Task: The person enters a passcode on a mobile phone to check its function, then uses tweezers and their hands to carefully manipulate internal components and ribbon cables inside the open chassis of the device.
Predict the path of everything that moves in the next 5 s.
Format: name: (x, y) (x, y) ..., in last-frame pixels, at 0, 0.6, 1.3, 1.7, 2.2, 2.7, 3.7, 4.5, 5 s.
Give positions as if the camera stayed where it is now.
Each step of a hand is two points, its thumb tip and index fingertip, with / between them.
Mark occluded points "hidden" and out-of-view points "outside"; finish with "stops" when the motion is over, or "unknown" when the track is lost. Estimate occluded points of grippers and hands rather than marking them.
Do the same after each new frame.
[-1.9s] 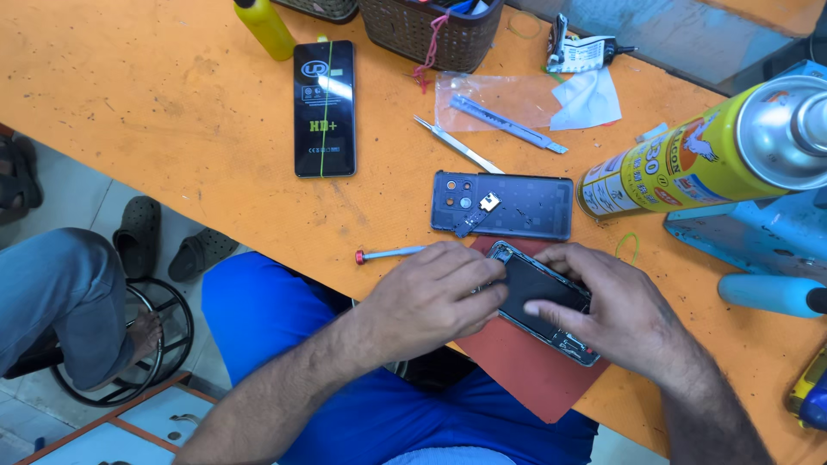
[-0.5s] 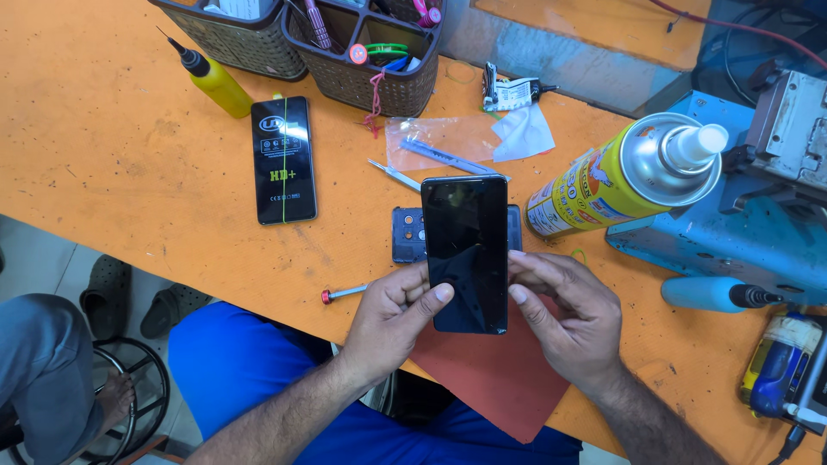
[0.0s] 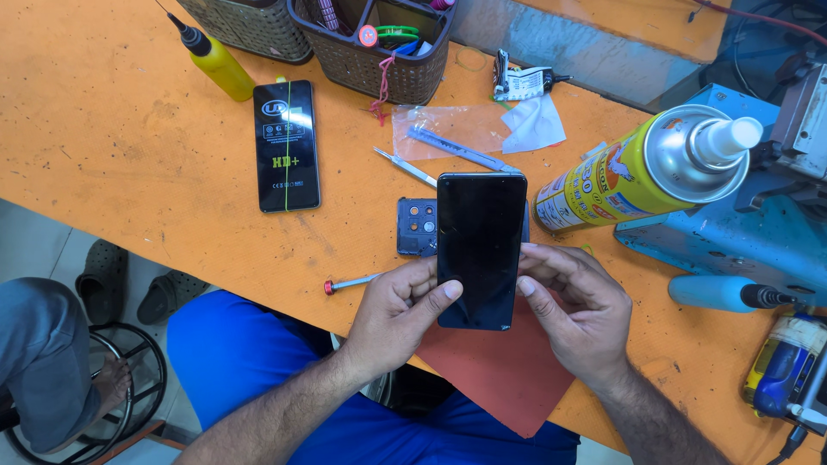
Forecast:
black smartphone with its back cover removed: (479, 251) (487, 254) (495, 266) stops
left hand: (454, 289)/(470, 263) (458, 294)/(474, 265) (446, 289)/(435, 267) (454, 317)/(460, 301) (452, 292)/(456, 266) (431, 282)/(437, 260) (404, 264)/(406, 255) (457, 308)/(474, 288) (453, 297)/(485, 286)
right hand: (524, 285)/(527, 246) (537, 293)/(530, 239) (563, 257)/(473, 250) (564, 258)/(476, 250) (564, 258)/(476, 248) (566, 260)/(472, 248) (567, 263)/(474, 247) stops

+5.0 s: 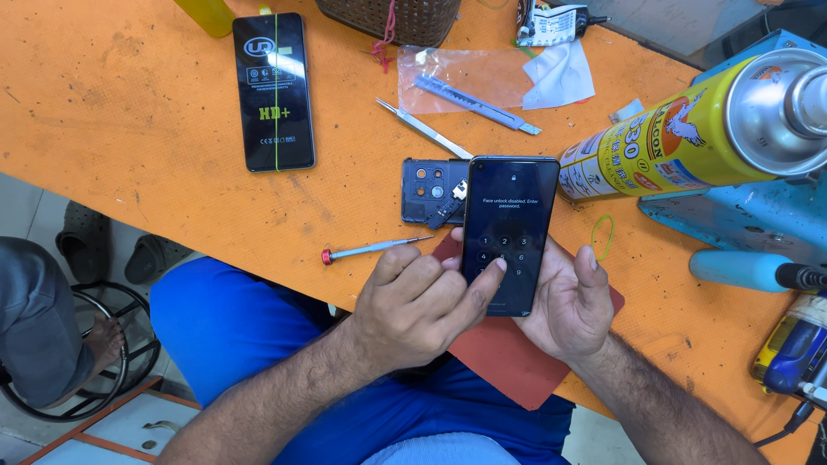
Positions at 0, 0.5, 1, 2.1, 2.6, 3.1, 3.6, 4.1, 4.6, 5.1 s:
black smartphone with its back cover removed: (508, 236) (508, 237) (506, 238) (507, 241) (503, 241) (509, 236) (516, 237) (513, 240) (514, 238) (520, 249)
left hand: (464, 274)/(501, 264) (465, 294)/(480, 279) (468, 289)/(491, 275) (470, 287)/(500, 268) (469, 291)/(487, 267) (516, 318)/(527, 280) (514, 326)/(498, 295) (485, 299)/(475, 263) (478, 276)/(464, 199) (481, 282)/(475, 207)
right hand: (596, 245)/(491, 220) (599, 245)/(486, 219) (599, 249)/(484, 222) (602, 252)/(487, 225) (596, 250)/(488, 224) (599, 250)/(499, 225) (607, 250)/(498, 220) (602, 249)/(500, 226) (574, 251)/(513, 225) (574, 246)/(513, 232)

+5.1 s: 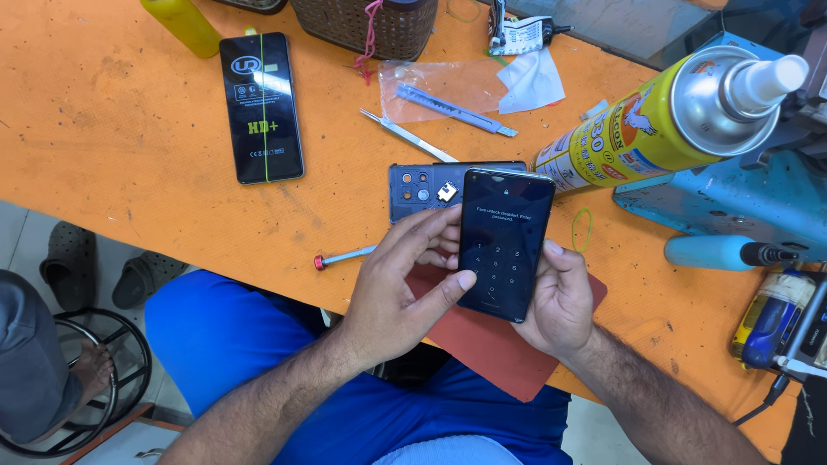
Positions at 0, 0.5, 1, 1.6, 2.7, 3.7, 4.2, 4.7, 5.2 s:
left hand: (467, 276)/(458, 205) (468, 281)/(459, 208) (468, 283)/(459, 211) (458, 280)/(463, 245) (455, 280)/(475, 262) (466, 292)/(501, 275) (464, 303)/(484, 288) (464, 306)/(488, 293) (463, 316)/(484, 302)
right hand: (553, 240)/(495, 230) (558, 236)/(490, 227) (558, 238)/(491, 229) (569, 233)/(499, 215) (571, 241)/(484, 232) (572, 246)/(476, 229) (575, 247)/(475, 231) (578, 249)/(479, 236) (576, 250)/(480, 235)

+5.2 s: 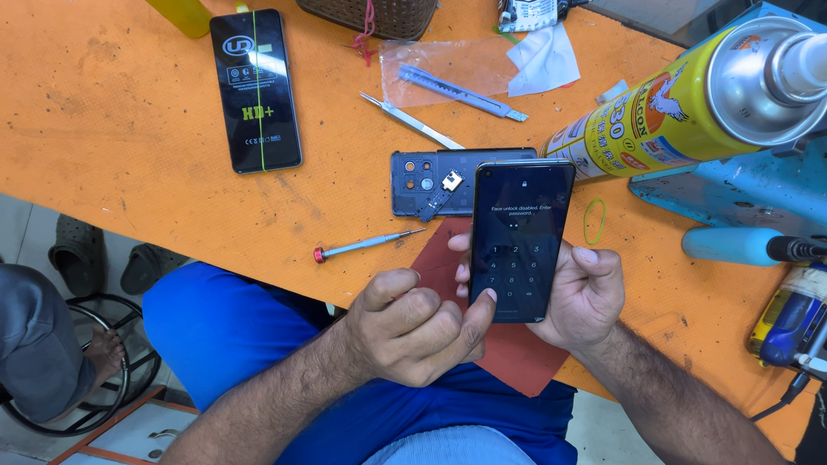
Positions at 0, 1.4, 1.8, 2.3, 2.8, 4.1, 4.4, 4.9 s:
left hand: (467, 315)/(490, 300) (496, 291)/(530, 260) (466, 287)/(489, 253) (437, 249)/(446, 219) (442, 244)/(452, 220) (450, 265)/(466, 230) stops
right hand: (590, 245)/(486, 228) (575, 251)/(502, 258) (587, 240)/(483, 237) (593, 225)/(491, 229) (575, 225)/(488, 221) (578, 229)/(488, 226) (577, 229)/(490, 221) (584, 226)/(493, 220)

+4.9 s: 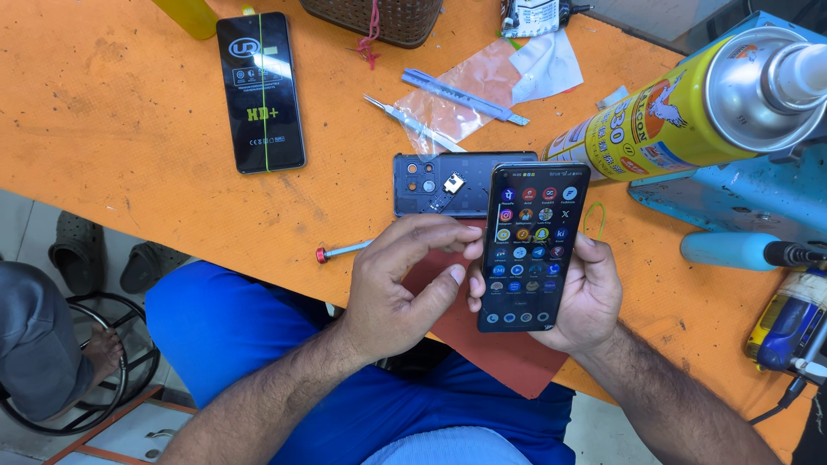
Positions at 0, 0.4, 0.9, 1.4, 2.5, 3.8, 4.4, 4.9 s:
left hand: (453, 271)/(468, 233) (456, 279)/(474, 244) (459, 285)/(482, 245) (456, 278)/(475, 249) (446, 275)/(474, 234) stops

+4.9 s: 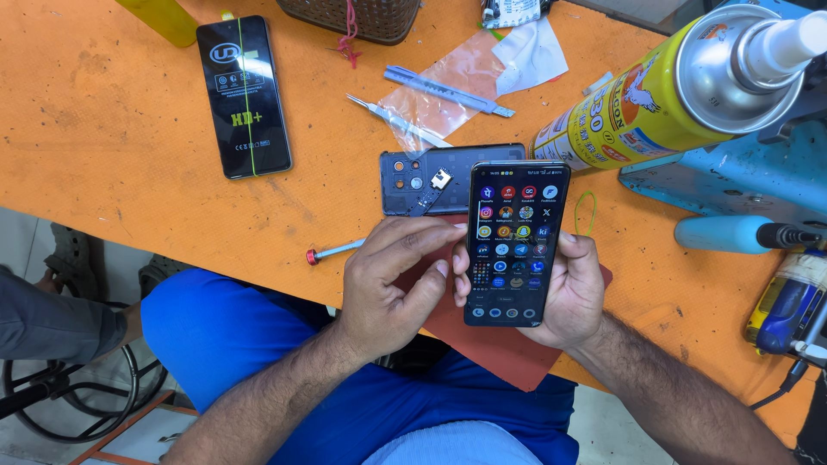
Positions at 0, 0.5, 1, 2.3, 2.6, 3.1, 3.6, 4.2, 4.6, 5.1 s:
left hand: (437, 263)/(457, 231) (446, 278)/(462, 221) (442, 277)/(466, 227) (446, 277)/(467, 232) (446, 277)/(467, 240) (446, 275)/(467, 242) (448, 275)/(469, 242) (451, 275)/(469, 240) (431, 253)/(436, 199) (433, 253)/(439, 195)
right hand: (564, 225)/(477, 226) (578, 223)/(484, 224) (576, 227)/(481, 230) (572, 222)/(480, 229) (573, 221)/(488, 229) (573, 225)/(489, 230) (573, 225)/(490, 230) (574, 225)/(486, 231) (578, 211)/(477, 216) (587, 209)/(472, 214)

